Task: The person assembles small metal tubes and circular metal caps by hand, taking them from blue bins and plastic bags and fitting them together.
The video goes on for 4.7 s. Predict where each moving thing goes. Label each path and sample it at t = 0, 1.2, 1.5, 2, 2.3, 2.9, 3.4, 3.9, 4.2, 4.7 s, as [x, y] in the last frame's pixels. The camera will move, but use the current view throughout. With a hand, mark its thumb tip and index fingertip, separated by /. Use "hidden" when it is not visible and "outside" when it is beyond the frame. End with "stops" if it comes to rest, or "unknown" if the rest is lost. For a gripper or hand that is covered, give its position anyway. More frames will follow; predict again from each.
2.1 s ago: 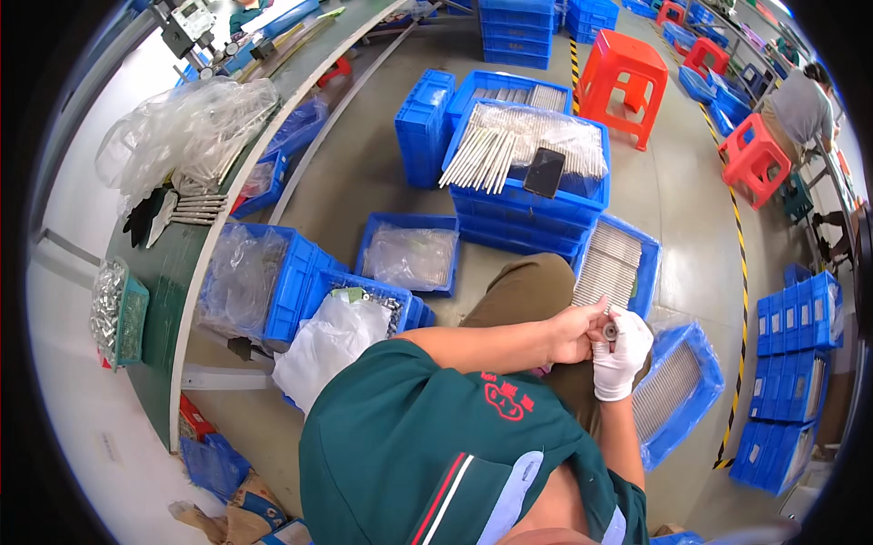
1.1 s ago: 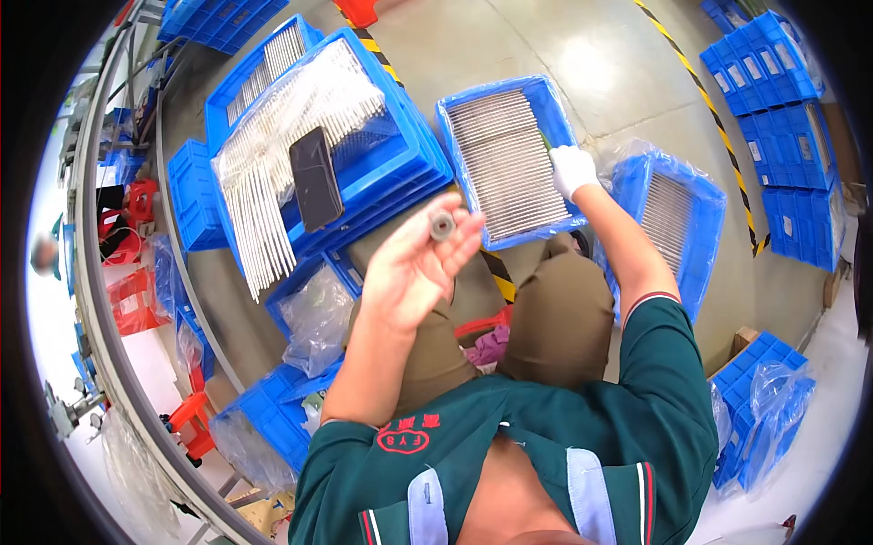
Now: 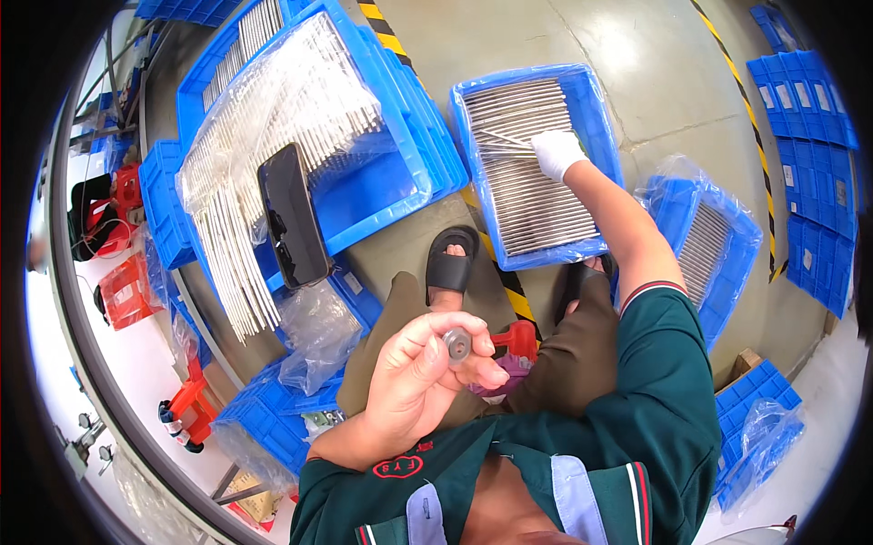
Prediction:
small round metal ring: [457, 345] [502, 291] [503, 351] [478, 439] [498, 471] [445, 439] [492, 442] [505, 448] [488, 460] [457, 460]
bunch of five metal rods: [509, 142] [631, 199] [604, 348] [554, 446] [528, 450] [540, 429] [539, 428] [515, 436] stops
left hand: [431, 346]/[478, 324] [478, 280]/[505, 270] [465, 349]/[512, 338] [470, 453]/[491, 421] [490, 479]/[507, 459] [432, 455]/[454, 419] [484, 456]/[497, 426] [500, 455]/[506, 436] [478, 468]/[488, 445] [435, 476]/[466, 437]
right hand: [545, 150]/[544, 152] [641, 251]/[642, 246] [629, 384]/[635, 373] [578, 466]/[589, 451] [551, 472]/[562, 451] [570, 452]/[578, 439] [566, 452]/[575, 441] [548, 459]/[559, 445] [547, 464]/[553, 451] [555, 456]/[562, 445]

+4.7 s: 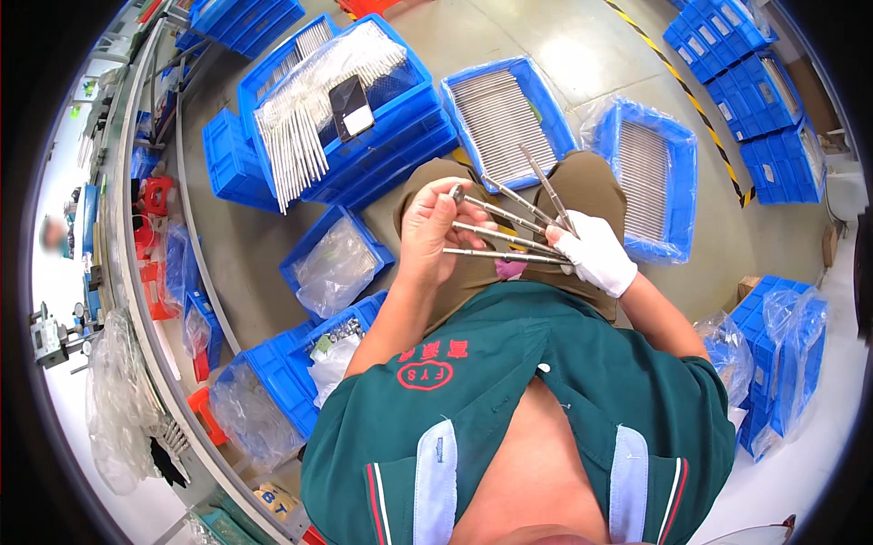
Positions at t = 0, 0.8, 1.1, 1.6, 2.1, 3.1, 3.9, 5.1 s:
small round metal ring: [457, 195] [493, 221] [505, 224] [488, 218] [453, 195] [502, 221] [474, 201] hidden
bunch of five metal rods: [513, 221] [510, 228] [503, 230] [491, 223] [501, 244] [486, 245] [485, 270] [555, 159]
left hand: [440, 194]/[462, 184] [496, 231]/[497, 211] [503, 234]/[501, 216] [488, 231]/[490, 208] [448, 201]/[462, 184] [495, 231]/[501, 211] [469, 212]/[483, 190] [505, 167]/[539, 166]
right hand: [547, 230]/[556, 243] [546, 236]/[555, 236] [538, 238]/[545, 239] [532, 230]/[544, 234] [536, 250]/[546, 259] [525, 250]/[533, 262] [518, 271]/[533, 283] [539, 148]/[547, 129]

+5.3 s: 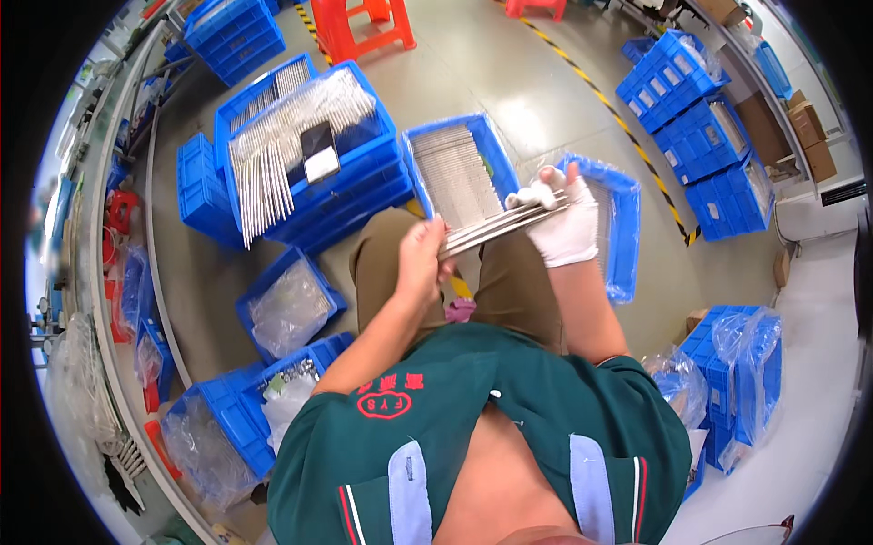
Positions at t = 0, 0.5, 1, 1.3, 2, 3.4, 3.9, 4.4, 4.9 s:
small round metal ring: hidden hidden hidden [417, 206] [420, 227] [416, 239] [415, 250] [408, 249] [450, 272]
bunch of five metal rods: [502, 225] [469, 261] [485, 223] [497, 215] [488, 226] [482, 249] [480, 251] [475, 254] [455, 260]
left hand: [436, 217]/[449, 230] [466, 198]/[464, 199] [394, 156]/[412, 163] [398, 195]/[427, 202] [416, 223]/[431, 220] [407, 239]/[425, 231] [409, 253]/[418, 239] [405, 259]/[412, 239] [447, 282]/[446, 263]
right hand: [569, 168]/[548, 173] [495, 293]/[491, 317] [506, 254]/[503, 263] [521, 244]/[524, 247] [525, 251]/[535, 250] [516, 266]/[522, 265] [517, 271]/[532, 268] [511, 277]/[529, 274] [495, 279]/[508, 279]

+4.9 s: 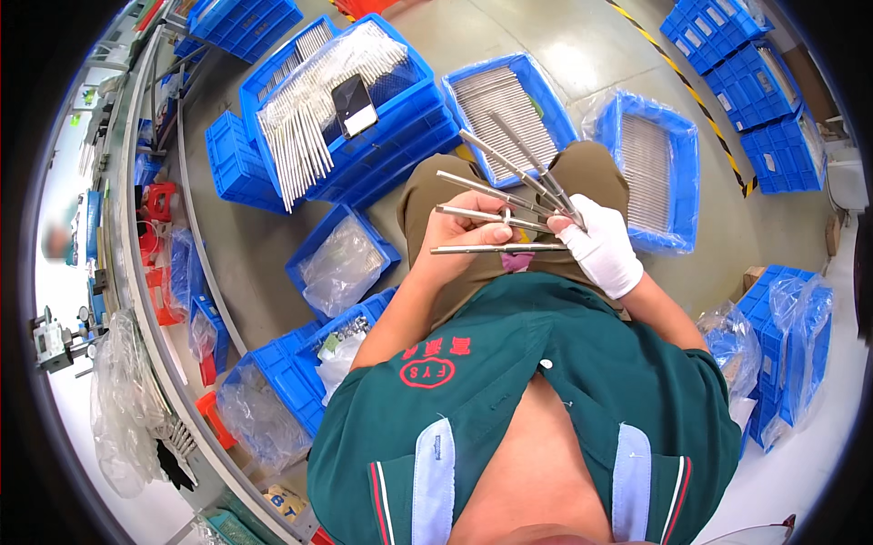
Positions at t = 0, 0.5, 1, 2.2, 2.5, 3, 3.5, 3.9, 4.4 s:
small round metal ring: [506, 217] [448, 193] [456, 198] [430, 179] [454, 175] [480, 195] [416, 138] [526, 147] [460, 121]
bunch of five metal rods: [511, 203] [522, 220] [513, 219] [512, 252] [503, 257] [501, 264] [507, 248] [559, 205] [654, 181]
left hand: [504, 227]/[502, 207] [444, 199]/[459, 182] [457, 208]/[465, 187] [434, 186]/[448, 173] [451, 180]/[467, 169] [476, 212]/[492, 187] [415, 144]/[440, 132] [499, 136]/[535, 145] [452, 117]/[464, 116]
right hand: [555, 223]/[569, 223] [560, 232]/[575, 237] [555, 234]/[566, 244] [550, 255]/[556, 268] [543, 263]/[555, 273] [542, 266]/[551, 277] [552, 257]/[549, 268] [585, 231]/[597, 223] [666, 197]/[671, 204]

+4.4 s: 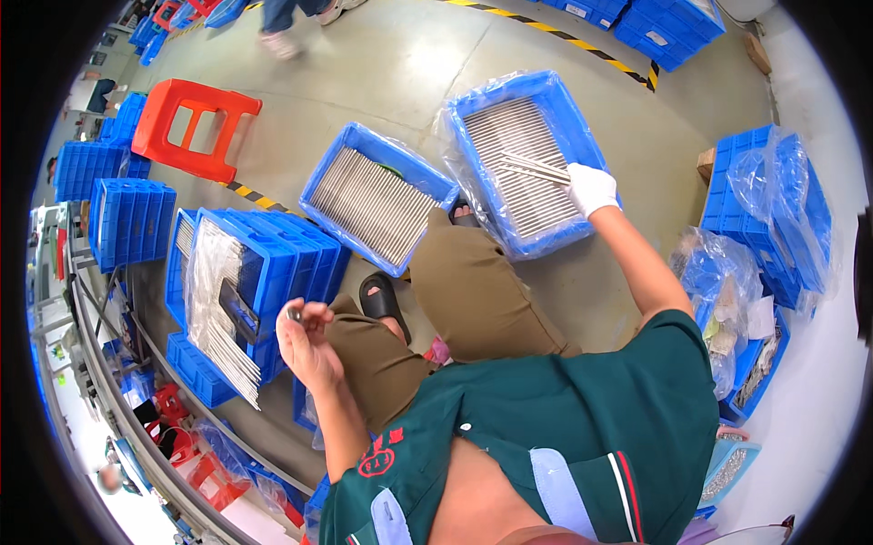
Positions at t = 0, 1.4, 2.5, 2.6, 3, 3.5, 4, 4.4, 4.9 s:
small round metal ring: [295, 315] [275, 348] [289, 343] [291, 342] [293, 340] [291, 360] [292, 374] [285, 378] [284, 384]
bunch of five metal rods: [537, 169] [511, 150] hidden hidden hidden hidden hidden hidden hidden
bunch of five metal rods: hidden hidden hidden hidden hidden hidden [338, 178] [340, 189] [348, 193]
left hand: [284, 323]/[297, 301] [275, 345]/[283, 337] [284, 350]/[288, 343] [287, 345]/[292, 339] [296, 344]/[291, 335] [292, 359]/[291, 352] [293, 373]/[291, 367] [283, 379]/[285, 373] [283, 385]/[285, 376]
right hand: [559, 177]/[570, 179] [512, 156]/[513, 154] [543, 152]/[554, 150] [548, 154]/[558, 150] [503, 117]/[509, 101] [407, 182]/[404, 179] [360, 168]/[354, 167] [357, 174]/[356, 174] [368, 175]/[373, 176]

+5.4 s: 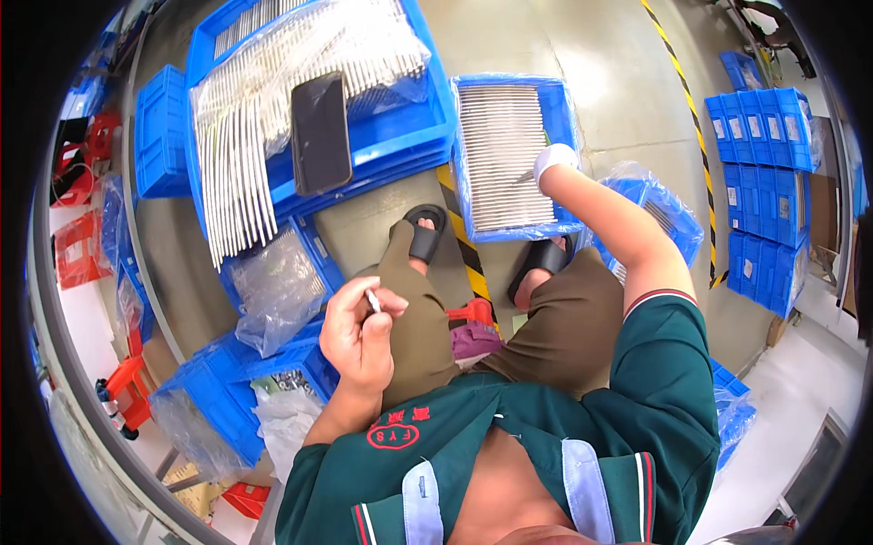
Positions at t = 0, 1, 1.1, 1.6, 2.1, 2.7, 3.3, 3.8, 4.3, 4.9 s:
small round metal ring: [372, 301] [406, 256] [420, 268] [499, 332] [525, 371] [472, 380] [480, 385] [499, 394] [451, 387] [471, 389]
bunch of five metal rods: [529, 176] [641, 266] [616, 282] [576, 354] [555, 360] [544, 384] [539, 389] [513, 390] [513, 387] [517, 397]
left hand: [382, 313]/[370, 277] [410, 268]/[418, 247] [426, 279]/[444, 262] [496, 351]/[514, 324] [517, 390]/[529, 347] [462, 403]/[485, 354] [477, 402]/[492, 364] [495, 406]/[502, 381] [437, 406]/[465, 365] [463, 406]/[482, 367]
right hand: [551, 176]/[550, 171] [629, 302]/[619, 306] [609, 318]/[604, 321] [593, 382]/[599, 366] [572, 386]/[574, 368] [563, 400]/[570, 388] [563, 404]/[566, 400] [541, 412]/[544, 395] [550, 399]/[551, 396] [556, 409]/[560, 397]

